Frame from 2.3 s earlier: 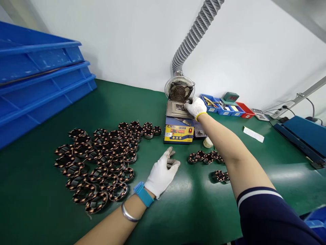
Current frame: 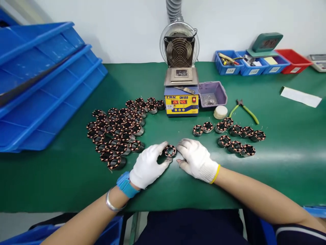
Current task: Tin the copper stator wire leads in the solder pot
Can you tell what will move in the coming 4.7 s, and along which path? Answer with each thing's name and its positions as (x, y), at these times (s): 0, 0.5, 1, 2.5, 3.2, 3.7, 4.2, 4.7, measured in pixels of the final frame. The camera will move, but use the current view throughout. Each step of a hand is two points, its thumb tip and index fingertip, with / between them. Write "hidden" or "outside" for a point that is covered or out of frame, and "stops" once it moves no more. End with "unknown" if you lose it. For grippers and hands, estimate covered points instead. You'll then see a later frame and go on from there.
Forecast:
copper-wound stator: (170, 151) (177, 143) (178, 137) (185, 124) (187, 49) (183, 49) (160, 126) (186, 69)
left hand: (170, 157)/(167, 143) (179, 148)/(178, 137) (176, 144)/(175, 147) (163, 135)/(164, 140) (175, 139)/(177, 135) (175, 137)/(177, 132) (162, 132)/(162, 121) (175, 140)/(172, 127)
right hand: (179, 161)/(176, 148) (183, 147)/(181, 138) (179, 141)/(181, 130) (186, 127)/(188, 115) (186, 66)/(186, 55) (182, 59)/(186, 50) (158, 125)/(161, 120) (185, 76)/(187, 65)

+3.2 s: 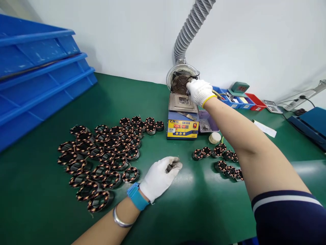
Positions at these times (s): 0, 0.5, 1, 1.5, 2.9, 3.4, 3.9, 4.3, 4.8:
copper-wound stator: (191, 85) (190, 86) (167, 154) (193, 102) (194, 96) (207, 170) (212, 169) stops
copper-wound stator: (130, 175) (130, 175) (130, 175) (130, 175) (168, 161) (168, 165) (175, 173) (181, 165) (185, 165)
left hand: (179, 165)/(178, 160) (179, 164)/(178, 158) (167, 159)/(165, 146) (179, 167)/(175, 153) (174, 168)/(168, 164) (175, 165)/(167, 166) (181, 177)/(179, 155) (181, 178)/(181, 177) (180, 171)/(174, 178)
right hand: (189, 97)/(189, 89) (189, 93)/(192, 86) (169, 154)/(168, 147) (191, 107)/(192, 98) (195, 98)/(195, 93) (209, 170)/(204, 163) (176, 177)/(176, 158) (183, 172)/(184, 155) (185, 171)/(186, 155)

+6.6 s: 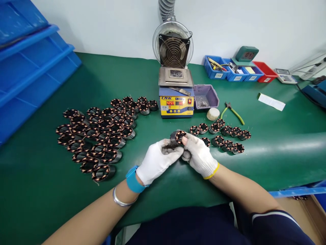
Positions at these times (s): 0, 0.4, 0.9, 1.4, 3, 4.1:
copper-wound stator: (178, 138) (180, 138) (184, 138) (183, 139) (171, 77) hidden
left hand: (184, 151)/(179, 145) (179, 159)/(170, 152) (154, 140)/(159, 145) (172, 148)/(172, 153) (163, 134)/(162, 126) (161, 134)/(151, 122)
right hand: (183, 137)/(177, 137) (182, 140)/(181, 128) (182, 146)/(186, 127) (180, 149)/(186, 128) (170, 83)/(174, 68) unknown

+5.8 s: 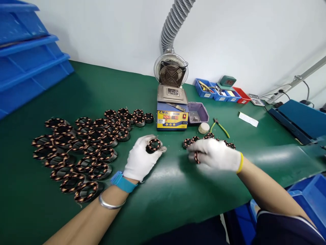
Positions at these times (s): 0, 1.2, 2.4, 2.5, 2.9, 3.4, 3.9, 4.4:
copper-wound stator: (154, 145) (171, 155) (177, 151) (180, 147) (184, 85) (176, 77) (175, 77) (156, 139)
left hand: (164, 147)/(157, 140) (169, 161)/(169, 151) (169, 162)/(168, 166) (166, 164)/(167, 166) (169, 157)/(169, 156) (169, 154)/(169, 153) (169, 153)/(168, 149) (160, 147)/(156, 136)

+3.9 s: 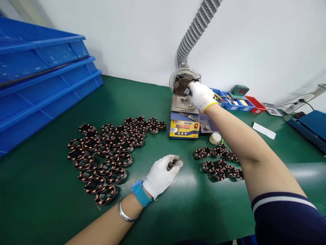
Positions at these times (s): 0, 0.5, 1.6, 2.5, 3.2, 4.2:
copper-wound stator: (189, 91) (171, 149) (191, 97) (187, 98) (180, 141) (185, 176)
copper-wound stator: (139, 142) (139, 142) (148, 143) (156, 145) (151, 145) (151, 145)
left hand: (180, 163)/(179, 159) (172, 157)/(168, 146) (169, 155)/(164, 142) (173, 158)/(169, 146) (181, 164)/(169, 143) (194, 186)/(189, 170)
right hand: (189, 97)/(189, 90) (172, 149)/(171, 140) (189, 94)/(192, 99) (186, 100)/(188, 99) (181, 137)/(182, 138) (190, 187)/(188, 180)

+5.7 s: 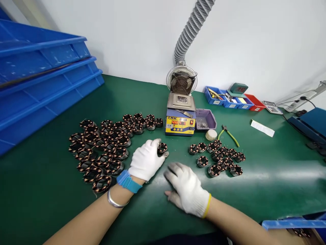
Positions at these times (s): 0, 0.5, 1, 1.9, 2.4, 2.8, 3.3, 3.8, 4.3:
copper-wound stator: (161, 148) (165, 151) (173, 162) (180, 157) (180, 159) (181, 157) (189, 84) (183, 86) (185, 83)
left hand: (165, 151)/(159, 141) (171, 155)/(165, 145) (174, 165)/(176, 147) (175, 158)/(173, 158) (170, 157)/(169, 161) (176, 164)/(173, 170) (175, 164)/(176, 165) (175, 162)/(176, 164) (173, 157)/(174, 155)
right hand: (168, 193)/(166, 172) (176, 161)/(184, 144) (175, 165)/(176, 151) (181, 161)/(185, 149) (181, 164)/(184, 151) (183, 163)/(186, 150) (188, 92)/(189, 83) (184, 95)/(183, 87) (183, 90)/(183, 82)

